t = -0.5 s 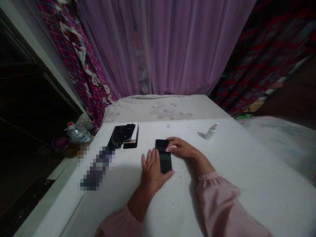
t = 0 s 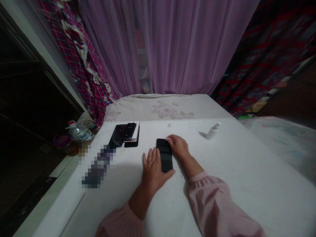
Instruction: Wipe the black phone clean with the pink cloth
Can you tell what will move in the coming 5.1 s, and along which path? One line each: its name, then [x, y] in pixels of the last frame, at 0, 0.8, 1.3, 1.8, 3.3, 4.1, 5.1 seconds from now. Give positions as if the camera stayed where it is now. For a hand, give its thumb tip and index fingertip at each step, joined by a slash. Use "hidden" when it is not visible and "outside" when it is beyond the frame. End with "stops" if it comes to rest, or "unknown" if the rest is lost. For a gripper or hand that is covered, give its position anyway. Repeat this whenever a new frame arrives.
small pink cloth: [169, 139] [169, 145] [169, 139] [170, 144] [169, 141] [169, 148] [169, 142]
right hand: [167, 138]/[166, 139] [166, 146]/[165, 147] [168, 139]/[167, 140] [166, 145]/[166, 145] [166, 140]/[166, 141] [166, 149]/[165, 148] [166, 141]/[166, 143]

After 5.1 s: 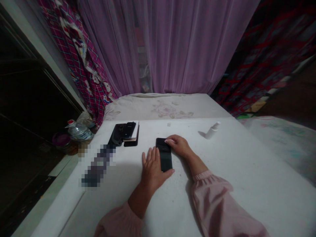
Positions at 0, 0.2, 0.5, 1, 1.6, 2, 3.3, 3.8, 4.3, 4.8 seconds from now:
small pink cloth: [169, 141] [170, 143] [171, 148] [169, 141] [169, 138] [170, 144] [169, 138] [170, 144] [170, 149] [169, 140]
right hand: [166, 140]/[166, 142] [166, 144]/[166, 145] [167, 151]/[167, 149] [167, 141]/[165, 142] [167, 138]/[167, 139] [166, 145]/[166, 145] [167, 138]/[167, 139] [166, 146]/[166, 146] [167, 150]/[166, 151] [166, 140]/[166, 141]

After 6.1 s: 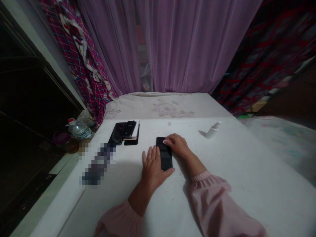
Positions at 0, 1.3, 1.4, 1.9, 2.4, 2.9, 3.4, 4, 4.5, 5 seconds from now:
small pink cloth: [167, 141] [166, 143] [165, 142] [172, 140] [172, 143] [173, 145] [173, 145] [170, 141] [173, 148] [171, 143]
right hand: [165, 141]/[165, 141] [163, 144]/[162, 144] [163, 142]/[162, 142] [170, 140]/[169, 141] [169, 143]/[168, 144] [169, 146]/[168, 147] [169, 146]/[169, 147] [168, 141]/[167, 142] [169, 150]/[169, 150] [168, 144]/[167, 144]

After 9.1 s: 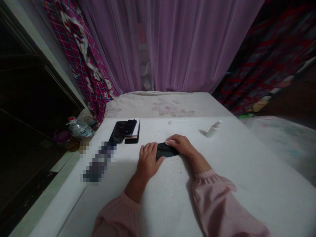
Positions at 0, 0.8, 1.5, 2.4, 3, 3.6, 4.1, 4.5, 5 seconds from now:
small pink cloth: [170, 142] [174, 148] [171, 140] [175, 144] [175, 145] [172, 141] [176, 149] [173, 145] [171, 139]
right hand: [167, 143]/[166, 143] [170, 150]/[170, 150] [167, 142]/[167, 142] [171, 146]/[172, 145] [171, 146]/[171, 146] [171, 141]/[170, 141] [172, 153]/[172, 151] [170, 146]/[170, 146] [169, 140]/[168, 140]

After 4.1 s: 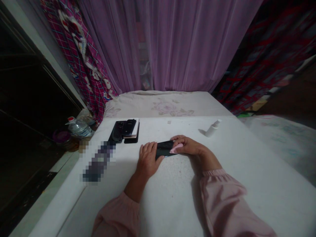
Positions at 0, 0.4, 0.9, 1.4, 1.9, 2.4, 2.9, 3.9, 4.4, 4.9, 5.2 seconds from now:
small pink cloth: [176, 148] [174, 144] [172, 139] [175, 149] [171, 140] [172, 143] [170, 144] [172, 154] [165, 143] [161, 134] [165, 142]
left hand: [162, 155]/[158, 143] [162, 154]/[158, 143] [163, 155]/[159, 143] [162, 155]/[158, 143] [163, 155]/[159, 143] [162, 155]/[159, 143] [162, 155]/[159, 143] [162, 157]/[155, 142] [166, 162]/[155, 141] stops
right hand: [173, 153]/[173, 150] [171, 146]/[170, 145] [170, 139]/[168, 139] [172, 152]/[171, 150] [169, 140]/[167, 140] [168, 144]/[168, 143] [166, 146]/[167, 144] [173, 157]/[171, 156] [163, 144]/[162, 142] [159, 135]/[159, 134] [162, 143]/[161, 142]

